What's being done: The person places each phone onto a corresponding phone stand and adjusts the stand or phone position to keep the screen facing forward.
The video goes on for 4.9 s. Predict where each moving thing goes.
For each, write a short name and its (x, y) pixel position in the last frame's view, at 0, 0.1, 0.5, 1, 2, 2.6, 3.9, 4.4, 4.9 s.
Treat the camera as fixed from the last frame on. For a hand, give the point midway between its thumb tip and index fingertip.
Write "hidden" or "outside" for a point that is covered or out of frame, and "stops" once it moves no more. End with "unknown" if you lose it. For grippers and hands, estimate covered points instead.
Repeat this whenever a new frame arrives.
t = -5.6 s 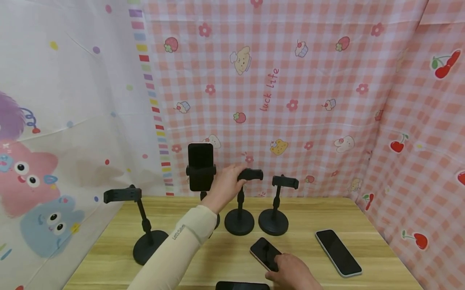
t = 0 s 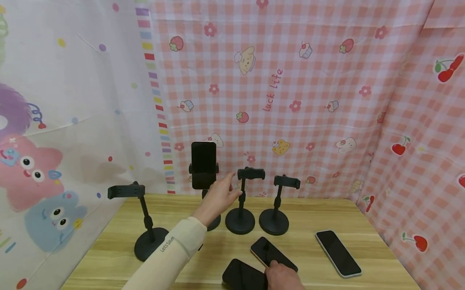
all-black smartphone: (246, 277) (247, 274) (252, 261) (257, 251) (263, 240) (264, 234) (265, 223) (263, 213) (258, 199)
left hand: (237, 180) (237, 179) (237, 179) (237, 179) (242, 172) stops
right hand: (265, 280) (265, 279) (262, 271) (263, 261) (266, 250) (266, 243) (266, 230) (263, 221) (257, 207)

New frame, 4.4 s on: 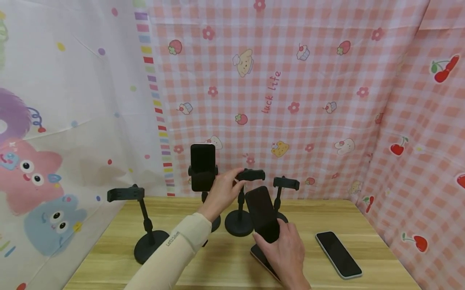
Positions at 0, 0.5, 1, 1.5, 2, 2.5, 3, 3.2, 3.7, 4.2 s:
all-black smartphone: (262, 214) (257, 200) (253, 189) (253, 183) (252, 178) stops
right hand: (263, 223) (256, 209) (252, 198) (249, 193) (248, 187) stops

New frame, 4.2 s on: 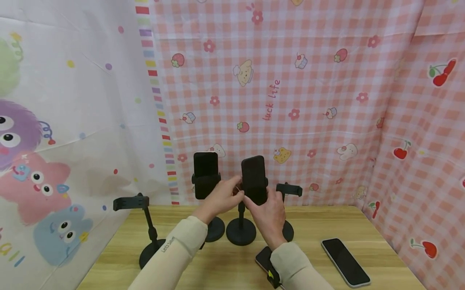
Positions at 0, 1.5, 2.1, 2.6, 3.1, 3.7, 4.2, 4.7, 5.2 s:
left hand: (244, 188) (245, 188) (243, 179) (244, 180) (243, 181) (240, 178) stops
right hand: (250, 190) (251, 189) (252, 189) (252, 189) (251, 189) (254, 177) stops

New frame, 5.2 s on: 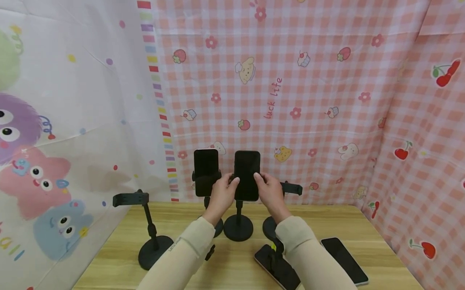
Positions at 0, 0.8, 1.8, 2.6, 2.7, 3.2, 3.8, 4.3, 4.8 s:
left hand: (237, 175) (236, 174) (236, 176) (237, 178) (237, 178) (235, 182) (234, 189) (235, 196) (235, 201)
right hand: (252, 173) (253, 176) (252, 172) (254, 173) (254, 173) (255, 175) (252, 182) (255, 189) (256, 195)

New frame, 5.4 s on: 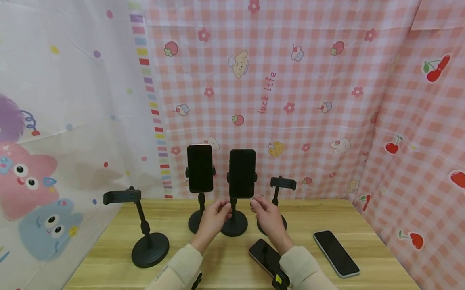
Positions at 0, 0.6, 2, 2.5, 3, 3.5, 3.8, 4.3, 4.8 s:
left hand: (230, 201) (232, 206) (238, 215) (243, 215) (252, 214) (266, 203) (272, 195) (275, 185) (279, 183)
right hand: (251, 196) (255, 201) (270, 213) (272, 219) (272, 224) (273, 230) (274, 232) (274, 238) (276, 241)

